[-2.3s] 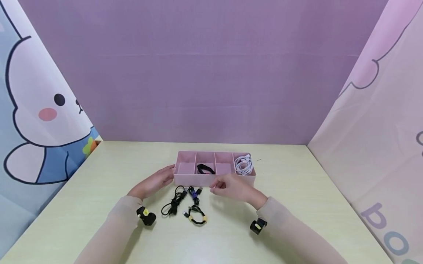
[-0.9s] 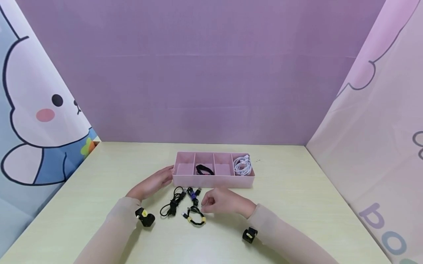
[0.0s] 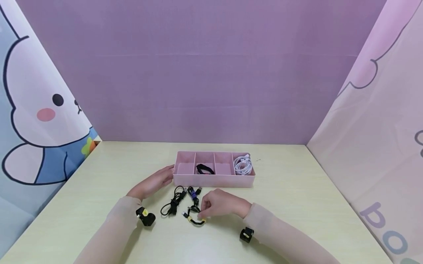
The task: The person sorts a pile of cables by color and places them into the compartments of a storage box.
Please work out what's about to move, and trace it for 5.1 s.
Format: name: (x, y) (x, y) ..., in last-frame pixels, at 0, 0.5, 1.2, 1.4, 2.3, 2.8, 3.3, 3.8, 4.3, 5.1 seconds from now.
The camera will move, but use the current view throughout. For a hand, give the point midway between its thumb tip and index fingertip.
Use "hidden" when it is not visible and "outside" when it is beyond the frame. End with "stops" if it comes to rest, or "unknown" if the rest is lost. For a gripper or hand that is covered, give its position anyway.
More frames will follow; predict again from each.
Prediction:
black cable with yellow ties: (195, 216) (195, 216) (199, 214) (199, 214) (201, 206) (203, 200) (204, 194) (204, 188) (204, 182) (205, 172)
right hand: (200, 217) (199, 215) (200, 212) (200, 211) (204, 202) (203, 197) (203, 191) (204, 186) (206, 180) (208, 170)

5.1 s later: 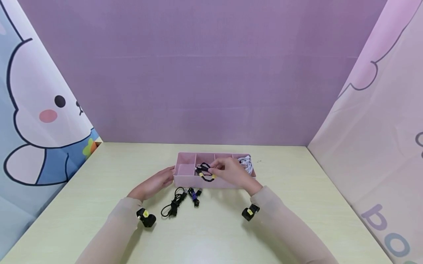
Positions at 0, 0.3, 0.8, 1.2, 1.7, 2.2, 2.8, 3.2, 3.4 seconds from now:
right hand: (208, 171) (208, 168) (209, 166) (208, 164) (208, 164) (210, 163) (209, 165) (208, 168) (206, 169)

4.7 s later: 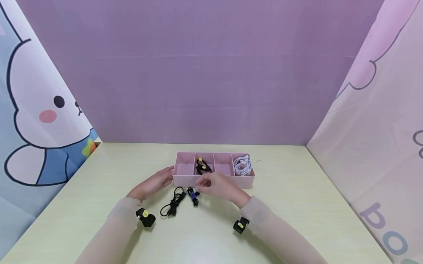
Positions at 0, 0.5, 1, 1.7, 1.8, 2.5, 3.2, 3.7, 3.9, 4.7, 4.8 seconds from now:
black cable with blue tie: (193, 196) (193, 196) (193, 196) (194, 196) (195, 197) (199, 198) (201, 196) (199, 195) (199, 194) (200, 190) (200, 188)
right hand: (194, 188) (191, 195) (190, 197) (190, 197) (192, 198) (195, 201) (197, 199) (196, 197) (197, 196) (198, 192) (198, 191)

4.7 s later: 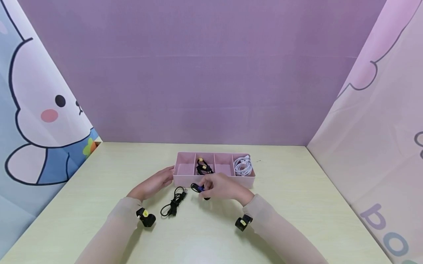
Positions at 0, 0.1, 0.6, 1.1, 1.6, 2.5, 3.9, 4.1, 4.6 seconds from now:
black cable with blue tie: (200, 190) (200, 188) (201, 186) (202, 181) (201, 176) (202, 170) (206, 162) hidden hidden
right hand: (198, 192) (198, 191) (199, 188) (199, 185) (199, 178) (199, 171) (203, 165) stops

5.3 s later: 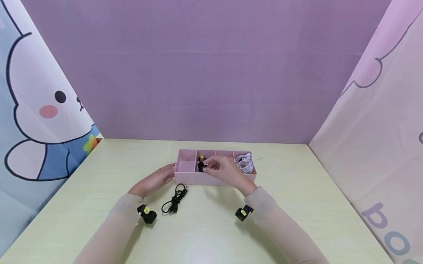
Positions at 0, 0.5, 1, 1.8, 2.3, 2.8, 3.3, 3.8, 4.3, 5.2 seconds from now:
plain black bundled cable: (175, 199) (175, 199) (175, 199) (175, 199) (175, 199) (175, 200) (175, 198) (174, 198) (181, 200) (184, 198)
right hand: (203, 168) (198, 174) (191, 184) (182, 192) (176, 194) (174, 197) (176, 201) (175, 200) (181, 201) (183, 200)

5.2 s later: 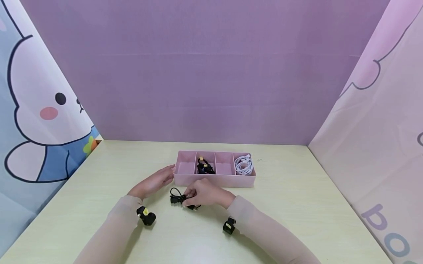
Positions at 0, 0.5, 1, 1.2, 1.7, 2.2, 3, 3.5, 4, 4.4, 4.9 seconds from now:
plain black bundled cable: (184, 199) (185, 198) (186, 197) (187, 196) (188, 192) (189, 186) (195, 176) (201, 167) (204, 161) (206, 158) (207, 157)
right hand: (182, 202) (183, 201) (184, 199) (185, 198) (187, 194) (188, 188) (193, 178) (199, 169) (202, 162) (203, 158) (205, 156)

